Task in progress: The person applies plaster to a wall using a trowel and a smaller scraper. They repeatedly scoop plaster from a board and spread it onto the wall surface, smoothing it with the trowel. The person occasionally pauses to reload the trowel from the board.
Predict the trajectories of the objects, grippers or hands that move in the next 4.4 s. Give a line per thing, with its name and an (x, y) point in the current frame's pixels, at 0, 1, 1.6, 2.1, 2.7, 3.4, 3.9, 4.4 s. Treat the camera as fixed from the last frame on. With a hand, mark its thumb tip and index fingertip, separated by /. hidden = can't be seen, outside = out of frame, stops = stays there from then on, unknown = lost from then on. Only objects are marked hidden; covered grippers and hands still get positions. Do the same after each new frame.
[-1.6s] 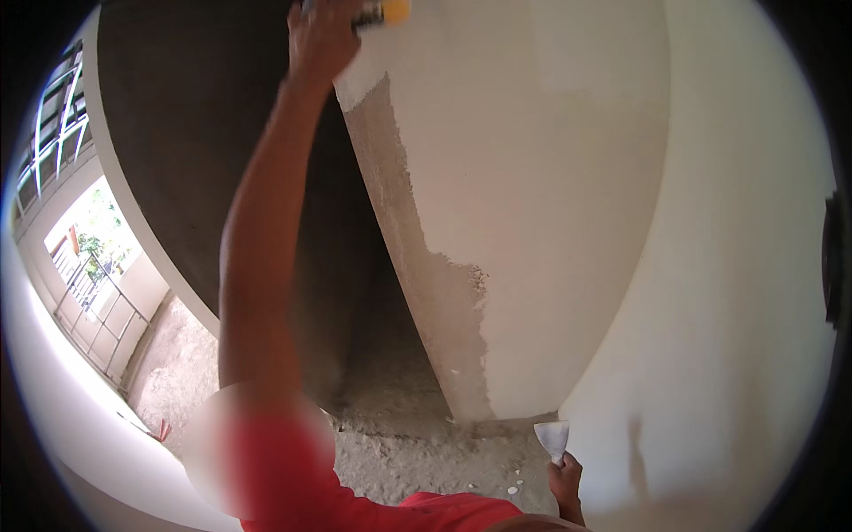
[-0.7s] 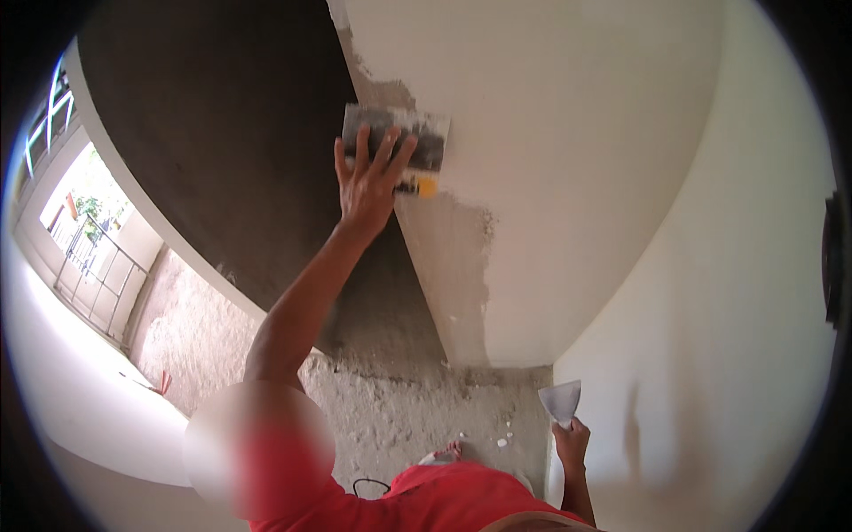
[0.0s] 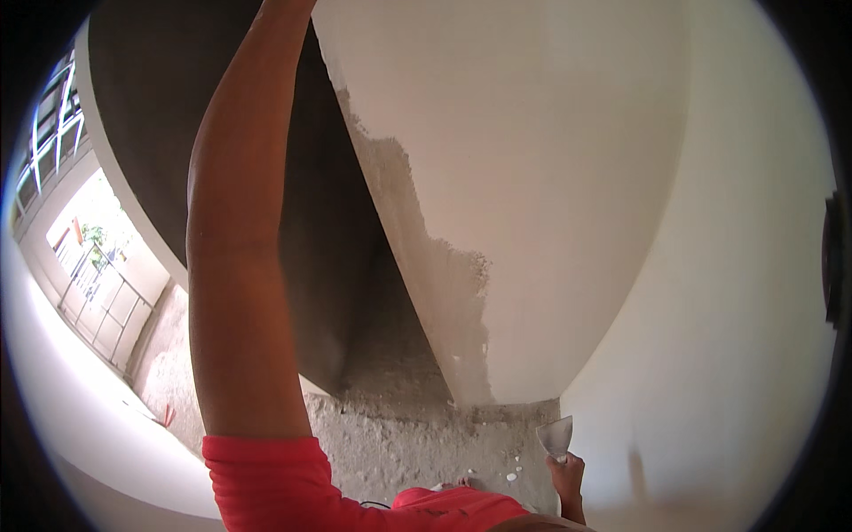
wide trowel with yellow and black handle: hidden hidden (409, 179) outside (369, 136) (462, 392) (414, 237) hidden
small metal scraper: (556, 439) (554, 431) (564, 436) (559, 426) (564, 425) (528, 407) (537, 422) (539, 447)
left hand: outside outside (399, 203)/(424, 165) (299, 7)/outside (368, 160)/(381, 118) (466, 432)/(465, 403) (409, 264)/(427, 223) outside
right hand: (549, 459)/(557, 462) (549, 452)/(558, 456) (558, 458)/(566, 459) (552, 448)/(560, 451) (557, 448)/(565, 450) (538, 437)/(552, 418) (535, 449)/(543, 438) (534, 471)/(543, 469)

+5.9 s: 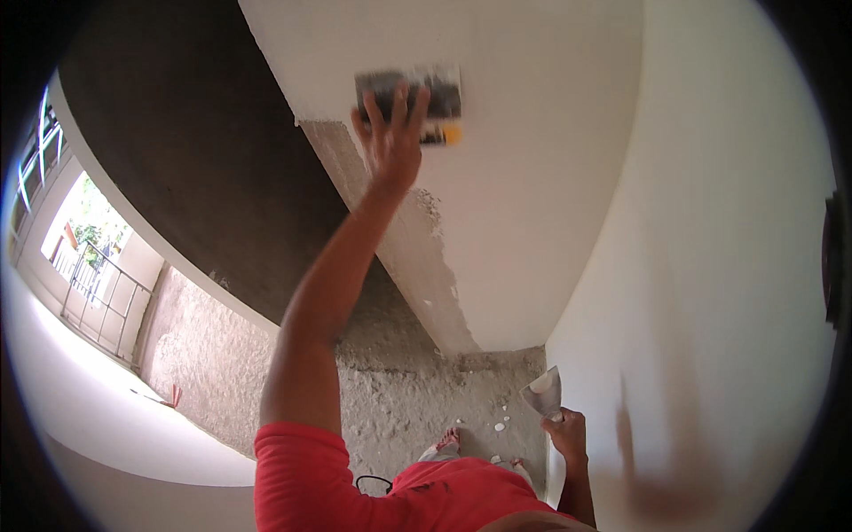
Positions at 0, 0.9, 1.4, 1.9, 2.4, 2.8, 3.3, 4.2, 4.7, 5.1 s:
wide trowel with yellow and black handle: (409, 105) (399, 224) (396, 282) (466, 401) (261, 57) outside hidden hidden (309, 130) (346, 261)
small metal scraper: (545, 395) (542, 394) (553, 366) (526, 358) (505, 351) (509, 367) (509, 360) (513, 374) (522, 372) (491, 343)
left hand: (399, 128)/(425, 90) outside (407, 319)/(399, 299) (457, 417)/(464, 399) (257, 91)/(253, 56) outside outside outside (305, 160)/(314, 115) (362, 302)/(344, 268)
right hand: (544, 420)/(552, 418) (541, 420)/(549, 419) (546, 399)/(554, 388) (501, 378)/(508, 349) (505, 373)/(513, 357) (504, 393)/(512, 394) (505, 384)/(514, 387) (508, 399)/(517, 404) (521, 398)/(530, 400) (488, 370)/(497, 367)

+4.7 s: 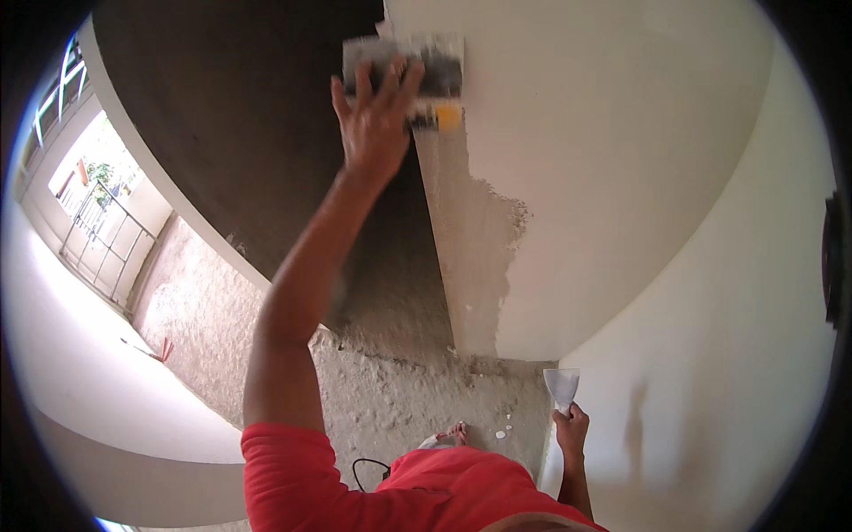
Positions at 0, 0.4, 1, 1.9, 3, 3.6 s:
wide trowel with yellow and black handle: (405, 80) (417, 250) (505, 381) hidden hidden (453, 203)
small metal scraper: (562, 388) (551, 361) (537, 340) (535, 397) (555, 395) (570, 389)
left hand: (386, 116)/(419, 62) (427, 301)/(414, 259) (486, 398)/(507, 369) unknown
right hand: (557, 415)/(565, 419) (545, 388)/(551, 386) (537, 390)/(544, 371) (531, 421)/(535, 427) (552, 420)/(554, 424) (567, 418)/(569, 423)

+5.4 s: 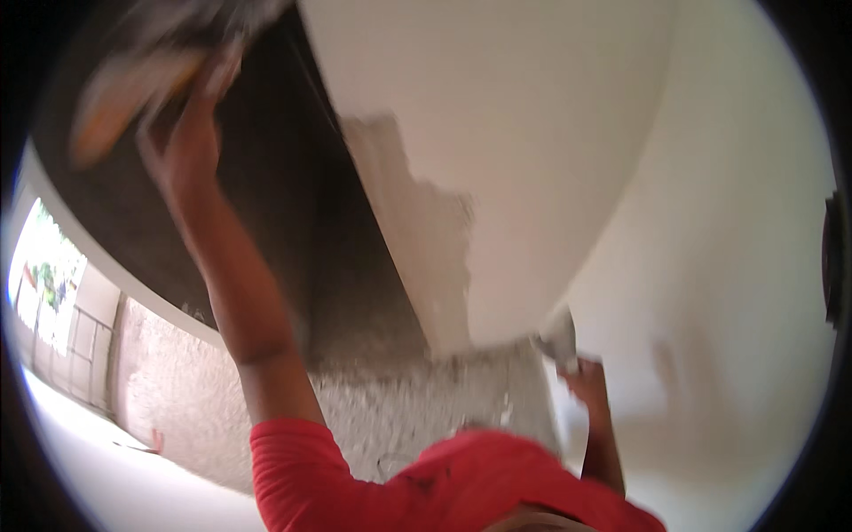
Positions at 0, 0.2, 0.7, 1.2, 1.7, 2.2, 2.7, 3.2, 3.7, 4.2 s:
wide trowel with yellow and black handle: (173, 60) (406, 326) (526, 341) (481, 319) (494, 337) (543, 351) outside outside (334, 1) (352, 89)
small metal scraper: (559, 343) (539, 354) (574, 363) (560, 331) (585, 300) (563, 350) (549, 376) (558, 362) (554, 360) (568, 361)
left hand: (232, 29)/(210, 13) (364, 336)/(384, 282) (496, 334)/(506, 311) (491, 354)/(462, 339) (484, 364)/(491, 336) (541, 373)/(525, 357) outside outside unknown
right hand: (558, 372)/(563, 369) (551, 387)/(553, 365) (590, 384)/(590, 366) (576, 369)/(577, 358) (592, 341)/(594, 331) (561, 321)/(566, 293) (557, 395)/(560, 387) (563, 386)/(567, 379) (560, 385)/(564, 380) (574, 385)/(578, 383)

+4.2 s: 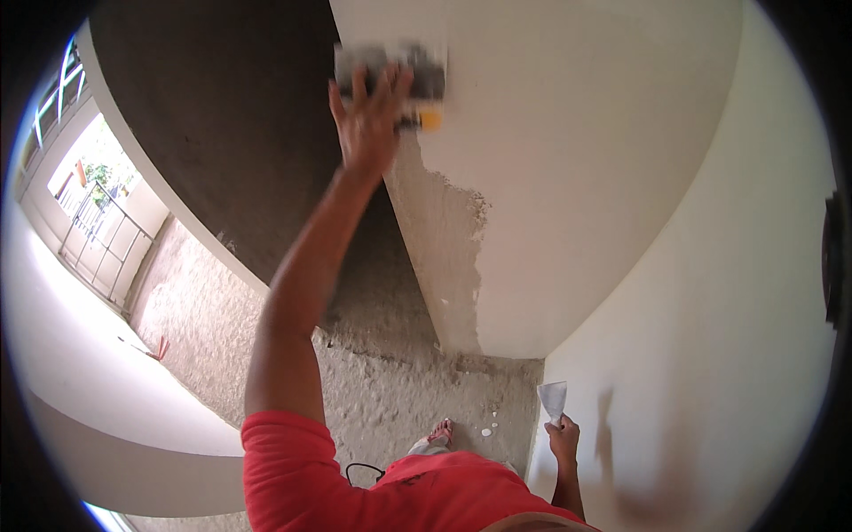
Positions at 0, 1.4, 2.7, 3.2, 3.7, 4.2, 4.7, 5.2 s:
wide trowel with yellow and black handle: (390, 84) (398, 158) hidden (350, 34) outside (363, 92) (389, 177) (420, 316)
small metal scraper: (552, 400) (565, 414) (539, 396) (548, 395) (539, 396) (541, 408) (547, 399) (506, 335)
left hand: (375, 114)/(402, 70) (380, 179)/(411, 133) unknown
right hand: (548, 425)/(553, 425) (550, 431)/(554, 438) (527, 412)/(529, 422) (538, 413)/(542, 422) (529, 414)/(532, 424) (530, 425)/(533, 433) (536, 419)/(543, 424) (513, 378)/(523, 367)

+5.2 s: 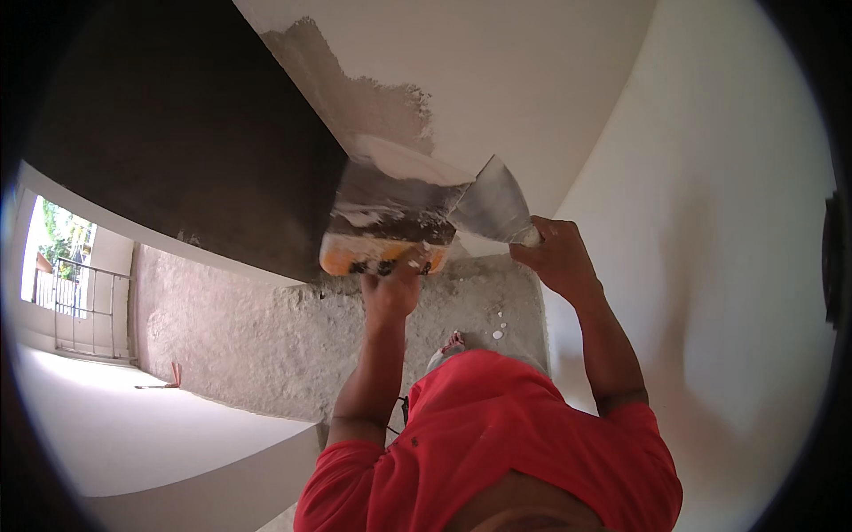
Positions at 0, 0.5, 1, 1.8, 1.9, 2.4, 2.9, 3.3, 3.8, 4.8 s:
wide trowel with yellow and black handle: (395, 210) (237, 103) outside (338, 175) (408, 201) (408, 224) (439, 230) hidden hidden outside
small metal scraper: (497, 206) (512, 187) (538, 263) (486, 220) (490, 222) (534, 162) (504, 191) (503, 248) (512, 256) (525, 257)
left hand: (418, 266)/(407, 237) (277, 129)/(262, 111) outside (295, 176)/(297, 127) (361, 193)/(384, 152) (399, 241)/(393, 225) (420, 262)/(408, 242) unknown
right hand: (519, 253)/(526, 239) (509, 230)/(522, 233) (529, 290)/(536, 306) (498, 257)/(508, 229) (508, 263)/(508, 232) (537, 208)/(543, 182) (519, 213)/(516, 180) (511, 272)/(516, 252) (512, 284)/(521, 275) (521, 284)/(532, 283)

